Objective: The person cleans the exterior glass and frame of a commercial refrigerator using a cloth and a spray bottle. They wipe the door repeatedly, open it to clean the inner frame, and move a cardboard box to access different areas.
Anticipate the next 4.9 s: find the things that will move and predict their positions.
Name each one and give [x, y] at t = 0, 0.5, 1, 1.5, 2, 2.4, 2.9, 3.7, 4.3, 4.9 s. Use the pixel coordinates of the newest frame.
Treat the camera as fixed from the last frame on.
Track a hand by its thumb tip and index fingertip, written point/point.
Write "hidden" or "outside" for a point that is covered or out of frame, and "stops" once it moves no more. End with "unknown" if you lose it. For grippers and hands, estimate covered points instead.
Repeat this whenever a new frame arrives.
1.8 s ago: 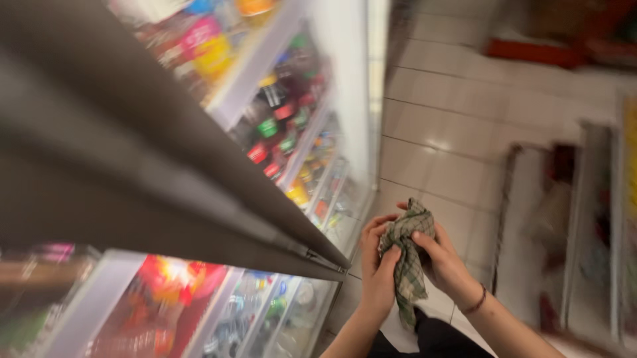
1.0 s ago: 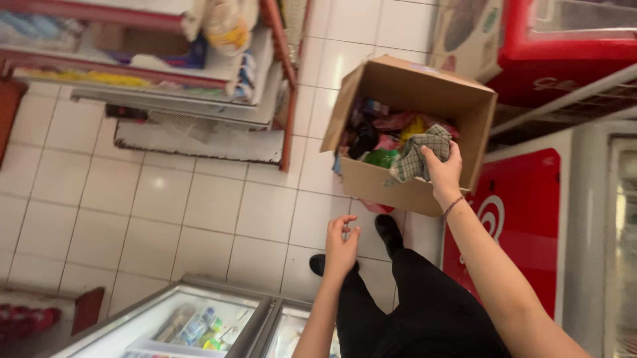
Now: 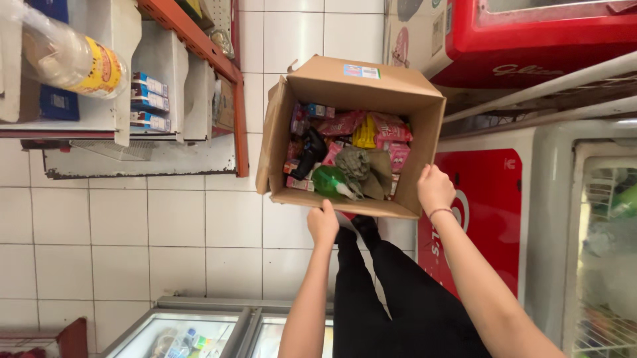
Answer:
green checked cloth: [352, 164] [350, 161] [347, 170] [320, 183] [297, 201] [287, 203] [296, 211] [299, 204] [276, 226] [253, 263]
open cardboard box of goods: [352, 142] [352, 140] [350, 149] [309, 166] [279, 195] [271, 196] [277, 212] [279, 205] [251, 237] [223, 303]
green spray bottle: [331, 182] [330, 180] [328, 191] [305, 210] [285, 235] [272, 242] [285, 254] [282, 261] [259, 297] [241, 348]
tan folded cloth: [378, 173] [374, 169] [369, 176] [343, 179] [312, 195] [293, 202] [292, 206] [289, 213] [253, 251] [211, 310]
left hand: [326, 201]/[327, 212] [326, 203]/[333, 221] [329, 215]/[336, 223] [315, 244]/[323, 248] [272, 272]/[282, 288] [229, 277]/[216, 274] [254, 300]/[240, 300] [261, 302]/[244, 302] [247, 347]/[229, 348] outside
right hand: [426, 167]/[428, 176] [427, 164]/[428, 173] [422, 163]/[425, 171] [389, 159]/[394, 165] [358, 159]/[366, 165] [342, 156]/[349, 158] [337, 151]/[348, 152] [341, 141]/[352, 140] [294, 162]/[307, 158] [226, 217]/[239, 208]

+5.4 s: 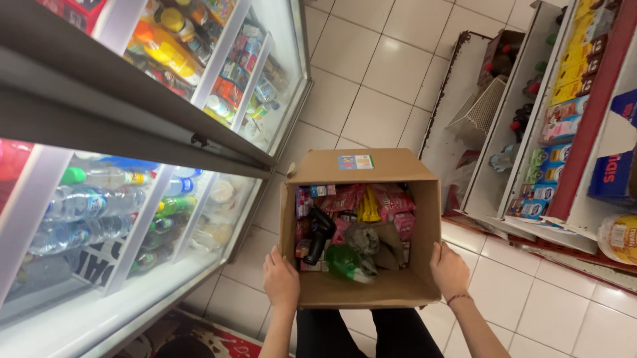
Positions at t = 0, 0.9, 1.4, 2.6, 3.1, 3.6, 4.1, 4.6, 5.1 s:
green checked cloth: [362, 242] [385, 241] [385, 241] [385, 241] [385, 241] [385, 241] [378, 239] [371, 207] [363, 199]
open cardboard box of goods: [360, 234] [387, 232] [387, 232] [387, 232] [387, 232] [379, 242] [375, 233] [383, 207] [369, 197]
green spray bottle: [344, 262] hidden hidden [382, 267] [382, 267] [382, 267] [379, 258] [354, 215] [337, 199]
tan folded cloth: [388, 246] [406, 247] [406, 247] [406, 247] [406, 247] [406, 247] [406, 243] [395, 220] [384, 217]
glass refrigerator door: [204, 70] [265, 19] outside [352, 37] [396, 23] [394, 43] outside stops
left hand: [286, 258]/[276, 246] [249, 171]/[243, 148] [247, 168]/[247, 151] [348, 168]/[344, 121] [418, 160]/[444, 114] [433, 150]/[442, 110] [307, 243]/[297, 222] [303, 188]/[301, 168] [295, 162]/[296, 142]
right hand: [436, 244]/[439, 249] [233, 101]/[230, 98] [204, 95]/[203, 96] [410, 95]/[412, 73] [458, 156]/[485, 136] [450, 211]/[469, 191] [454, 197]/[461, 180] [459, 186]/[472, 174] [453, 185]/[468, 175]

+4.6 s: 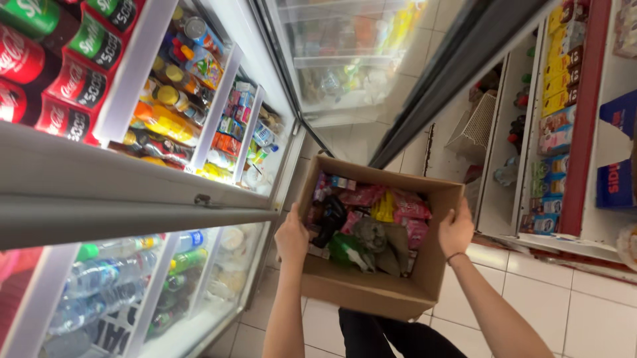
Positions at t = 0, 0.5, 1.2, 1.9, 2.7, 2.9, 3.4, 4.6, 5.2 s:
green checked cloth: [369, 236] [359, 228] [360, 215] [378, 188] [383, 182] [383, 177] [385, 164] [385, 146] [385, 146]
open cardboard box of goods: [378, 237] [356, 221] [359, 202] [392, 155] [413, 126] [412, 112] [412, 75] [349, 5] [349, 5]
green spray bottle: [346, 250] [329, 235] [332, 217] [361, 186] [370, 182] [368, 176] [370, 164] [366, 158] outside
tan folded cloth: [394, 248] [378, 241] [379, 225] [409, 185] [423, 163] [422, 152] [421, 127] [390, 100] [390, 100]
left hand: [298, 224]/[295, 204] [289, 199]/[288, 180] [300, 180]/[297, 162] [311, 162]/[307, 145] [312, 165]/[308, 146] [313, 163]/[308, 142] [314, 152]/[309, 134] [336, 161]/[348, 139] [364, 64]/[352, 8]
right hand: [452, 211]/[463, 198] [446, 211]/[460, 199] [433, 229]/[453, 218] [447, 208]/[459, 192] [450, 190]/[457, 175] [451, 184]/[457, 167] [455, 159]/[460, 139] [372, 180]/[376, 169] [355, 64]/[367, 37]

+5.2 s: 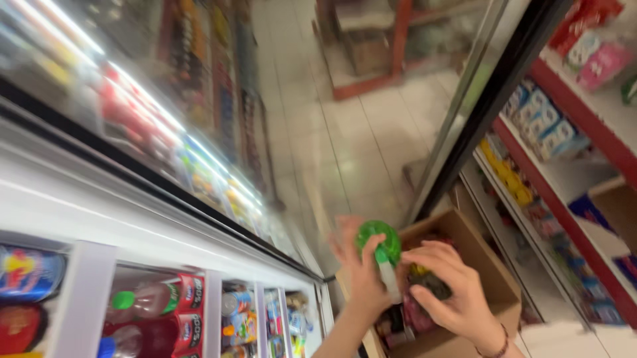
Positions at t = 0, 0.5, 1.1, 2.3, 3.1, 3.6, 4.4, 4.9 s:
green spray bottle: [379, 249] [405, 348] [405, 274] [477, 222] [406, 272] [356, 286] [386, 289] [399, 295]
left hand: [407, 264]/[380, 235] [318, 265]/[314, 183] [395, 152]/[329, 107] [530, 154]/[453, 106] [416, 231]/[401, 209] [351, 254]/[344, 245] [381, 279]/[370, 276] [407, 299]/[398, 291]
right hand: [414, 282]/[411, 258] [396, 299]/[399, 199] [350, 268]/[371, 161] [413, 250]/[452, 168] [381, 296]/[412, 246] [352, 321]/[362, 268] [399, 314]/[390, 278] [443, 295]/[440, 274]

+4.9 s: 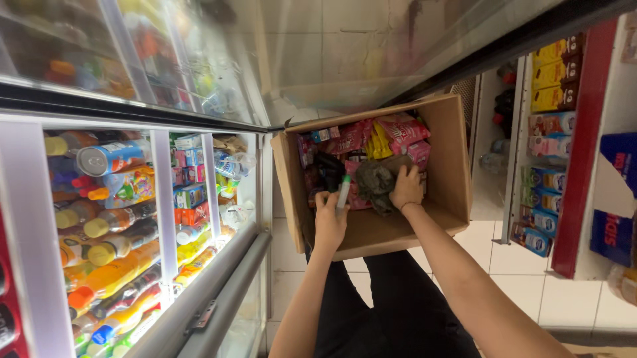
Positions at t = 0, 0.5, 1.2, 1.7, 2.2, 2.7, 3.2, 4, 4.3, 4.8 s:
green spray bottle: [339, 199] [355, 199] hidden hidden [351, 261] stops
tan folded cloth: [400, 171] [393, 178] [419, 225] [337, 288] [240, 340] hidden hidden hidden hidden hidden
left hand: [348, 204]/[341, 191] [357, 207]/[356, 190] [381, 216]/[378, 181] [327, 291]/[266, 224] [253, 324]/[102, 317] unknown
right hand: [394, 191]/[402, 168] [398, 182]/[405, 177] [433, 201]/[418, 178] [368, 251]/[364, 210] [300, 284]/[294, 233] outside unknown

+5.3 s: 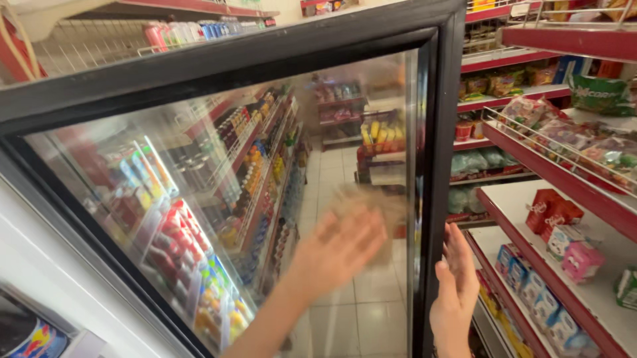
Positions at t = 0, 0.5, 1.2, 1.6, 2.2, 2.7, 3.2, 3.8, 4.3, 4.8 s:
tan folded cloth: [366, 224] [402, 250] [364, 283] [318, 278] [287, 357] [271, 328] [261, 260] outside outside [350, 315]
left hand: [367, 245]/[385, 224] [393, 272]/[412, 249] [359, 296]/[376, 270] [306, 298]/[321, 277] outside/[293, 345] [281, 339]/[283, 315] [276, 299]/[269, 271] outside outside [341, 330]/[350, 324]
right hand: [440, 258]/[455, 225] [430, 265]/[441, 239] [420, 287]/[420, 277] [395, 289]/[397, 282] [363, 290]/[364, 284] [330, 309]/[329, 300] [324, 324]/[323, 317] outside outside outside

